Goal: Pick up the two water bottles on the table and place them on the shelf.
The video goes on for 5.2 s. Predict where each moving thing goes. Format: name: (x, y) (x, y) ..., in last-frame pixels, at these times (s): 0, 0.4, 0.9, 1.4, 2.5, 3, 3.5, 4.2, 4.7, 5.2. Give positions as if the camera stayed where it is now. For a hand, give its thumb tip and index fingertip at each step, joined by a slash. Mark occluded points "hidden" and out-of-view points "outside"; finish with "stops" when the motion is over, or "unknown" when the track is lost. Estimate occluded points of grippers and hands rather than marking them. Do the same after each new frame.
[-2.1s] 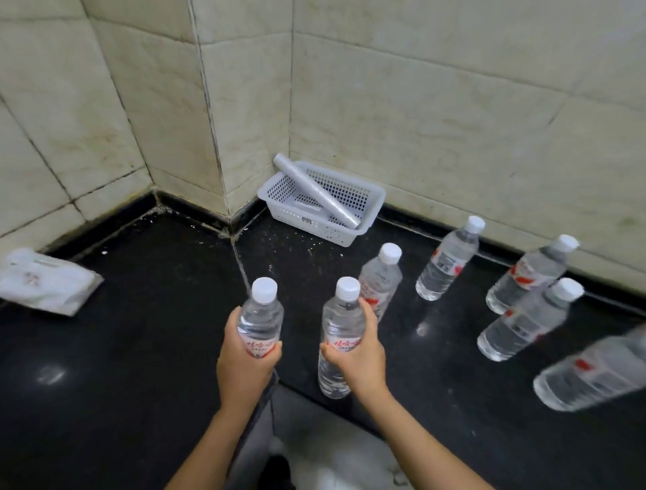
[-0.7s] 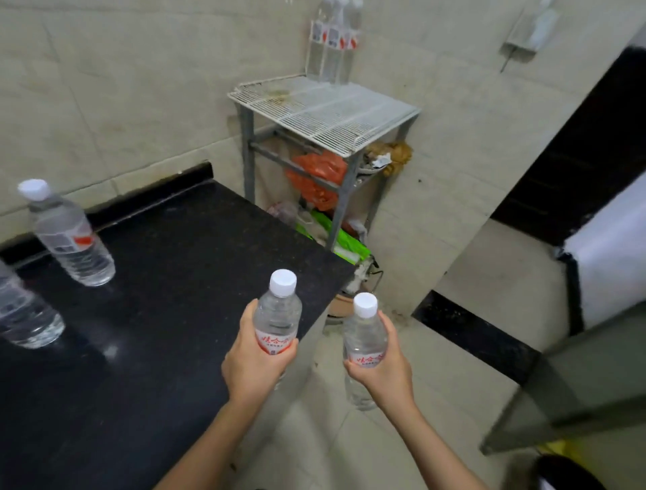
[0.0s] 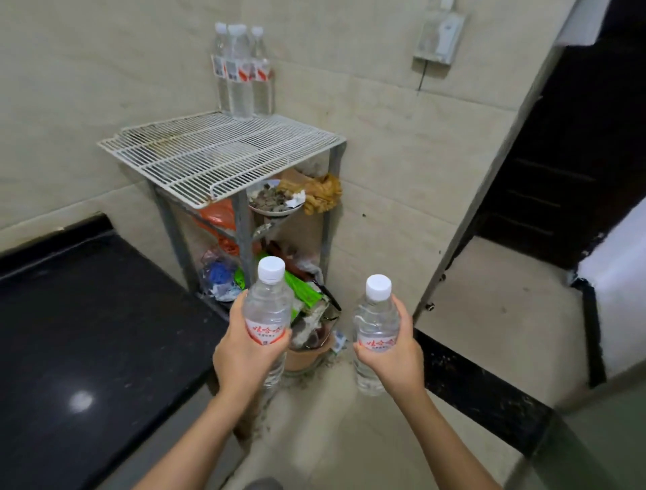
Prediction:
clear water bottle with red label: (266, 318) (244, 202) (187, 72) (185, 90) (259, 72) (262, 79) (263, 80) (263, 80) hidden hidden
clear water bottle with red label: (376, 333) (356, 217) (306, 89) (286, 78) (284, 73) (285, 71) (286, 71) (295, 70) hidden hidden
left hand: (294, 331)/(249, 288) (275, 213)/(219, 175) (218, 83)/(164, 53) (210, 96)/(166, 69) (274, 71)/(246, 58) (283, 97)/(250, 73) (265, 110)/(232, 89) (179, 155)/(122, 144) outside unknown
right hand: (351, 347)/(383, 295) (337, 234)/(369, 186) (293, 105)/(317, 53) (275, 82)/(293, 52) (271, 95)/(279, 80) (272, 94)/(278, 77) (271, 94)/(288, 63) (228, 134)/(213, 115) (221, 326)/(187, 327) outside

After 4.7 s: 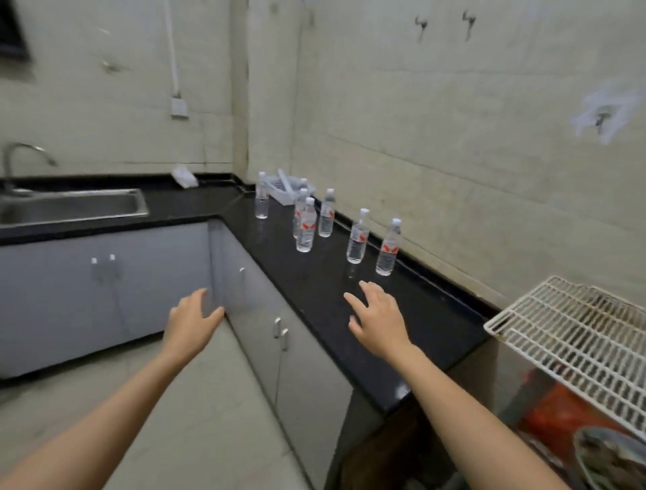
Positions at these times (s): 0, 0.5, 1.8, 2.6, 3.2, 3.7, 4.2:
left hand: (219, 308)/(201, 291) (80, 335)/(65, 327) (75, 194)/(74, 195) (195, 205)/(195, 204) (236, 213)/(234, 211) (265, 199)/(261, 192) (268, 200)/(266, 197)
right hand: (358, 339)/(352, 310) (235, 338)/(228, 309) (163, 216)/(172, 206) (241, 219)/(252, 214) (259, 221)/(268, 219) (270, 211)/(279, 210) (282, 210)/(293, 210)

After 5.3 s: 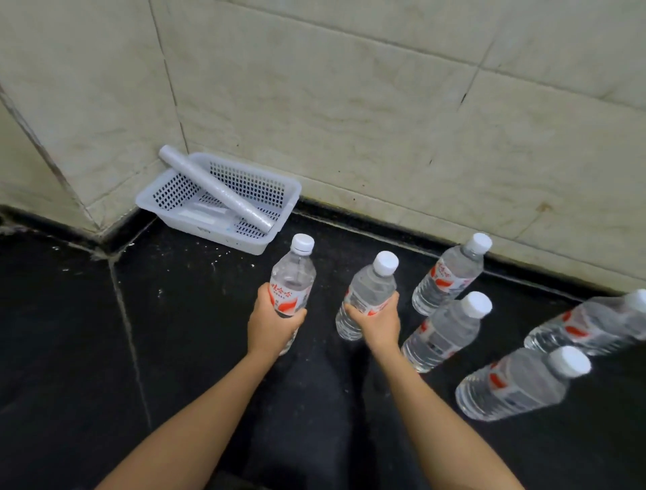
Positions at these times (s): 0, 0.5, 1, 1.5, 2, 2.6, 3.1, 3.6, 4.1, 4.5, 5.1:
clear water bottle with red label: (290, 291) (285, 340) outside outside hidden hidden hidden hidden hidden outside outside
clear water bottle with red label: (366, 296) (386, 414) outside hidden hidden hidden hidden hidden hidden hidden outside
left hand: (306, 310)/(281, 287) (299, 366)/(283, 330) outside/(395, 484) outside unknown
right hand: (344, 305)/(378, 289) (359, 414)/(402, 409) outside unknown

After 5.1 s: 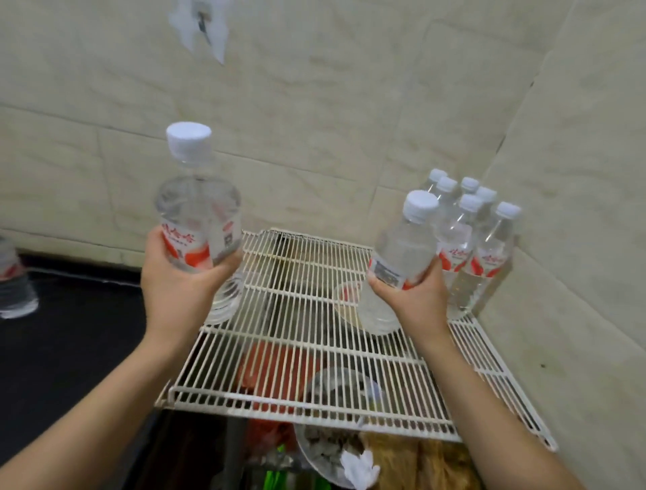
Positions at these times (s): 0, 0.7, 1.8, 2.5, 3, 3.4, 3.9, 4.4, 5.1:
clear water bottle with red label: (200, 224) (194, 197) (359, 189) (356, 210) (362, 210) stops
clear water bottle with red label: (398, 264) (379, 208) (393, 215) stops
left hand: (242, 256)/(198, 220) (227, 223)/(194, 198) (375, 211)/(354, 194) (360, 246)/(352, 214) (352, 255)/(340, 218) (264, 254)/(256, 236) (22, 385)/(6, 362) unknown
right hand: (365, 278)/(405, 246) (364, 206)/(398, 204) (373, 247)/(381, 239) (384, 272)/(388, 264) (382, 279)/(381, 275) (320, 284)/(316, 278) (237, 325)/(233, 308) outside unknown

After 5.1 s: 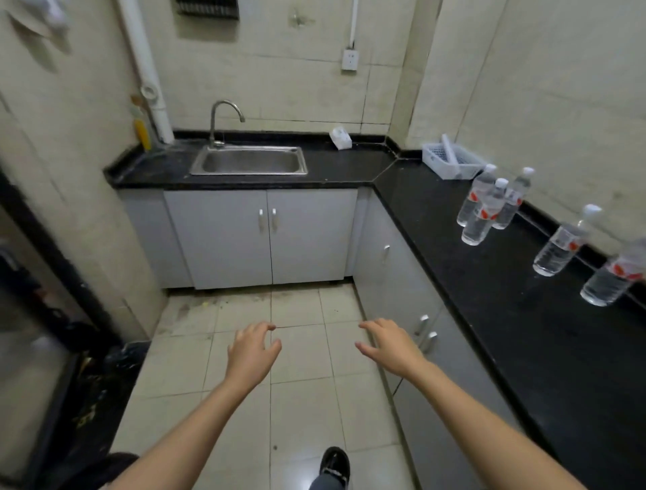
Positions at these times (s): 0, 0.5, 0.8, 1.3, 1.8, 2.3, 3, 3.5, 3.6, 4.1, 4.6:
clear water bottle with red label: (475, 196) (475, 196) (475, 196) (475, 196) (475, 196) (475, 196) (473, 195) (452, 197) (451, 195) (442, 205) (435, 224)
clear water bottle with red label: (483, 213) (483, 213) (483, 213) (483, 213) (483, 213) (484, 213) (480, 212) (452, 212) (443, 215) (418, 230) (391, 255)
left hand: (276, 336)/(273, 323) (306, 246)/(298, 242) (317, 234)/(312, 227) (352, 187)/(352, 183) (395, 202)/(399, 200) (452, 202)/(458, 189) (466, 202)/(479, 202) (440, 203)/(460, 203) (439, 201)/(459, 204) (432, 216)/(451, 211) (417, 233)/(443, 236)
right hand: (354, 341)/(358, 322) (347, 259)/(348, 244) (360, 241)/(362, 228) (396, 202)/(409, 196) (437, 222)/(457, 223) (476, 220)/(501, 211) (465, 209)/(489, 217) (446, 208)/(463, 220) (440, 209)/(453, 223) (416, 231)/(424, 231) (392, 262)/(399, 254)

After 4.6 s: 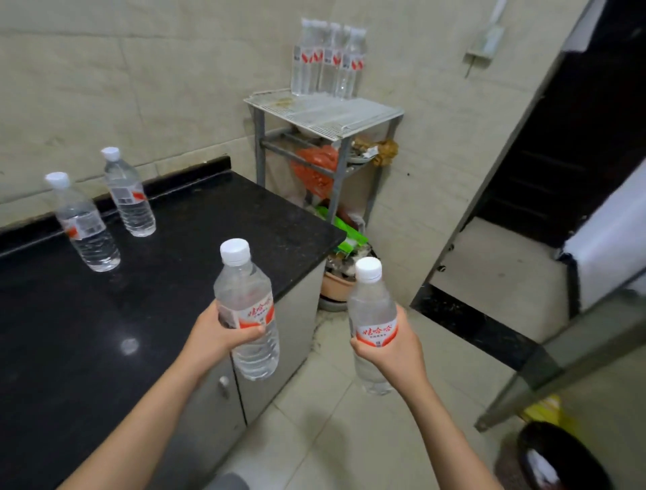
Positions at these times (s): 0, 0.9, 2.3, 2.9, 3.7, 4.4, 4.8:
clear water bottle with red label: (247, 310) (380, 184) (365, 50) (302, 46) (314, 52) (321, 58) (325, 60)
clear water bottle with red label: (372, 325) (455, 192) (385, 59) (322, 57) stops
left hand: (273, 334)/(254, 301) (395, 198)/(381, 191) (374, 60)/(344, 58) (315, 61)/(293, 55) (321, 64)/(310, 53) (323, 70)/(304, 51) (316, 77)/(297, 70)
right hand: (349, 340)/(372, 311) (438, 200)/(452, 181) (374, 67)/(380, 57) (315, 65)/(319, 54) (317, 63)/(325, 60) (333, 86)/(332, 83) (347, 91)/(340, 87)

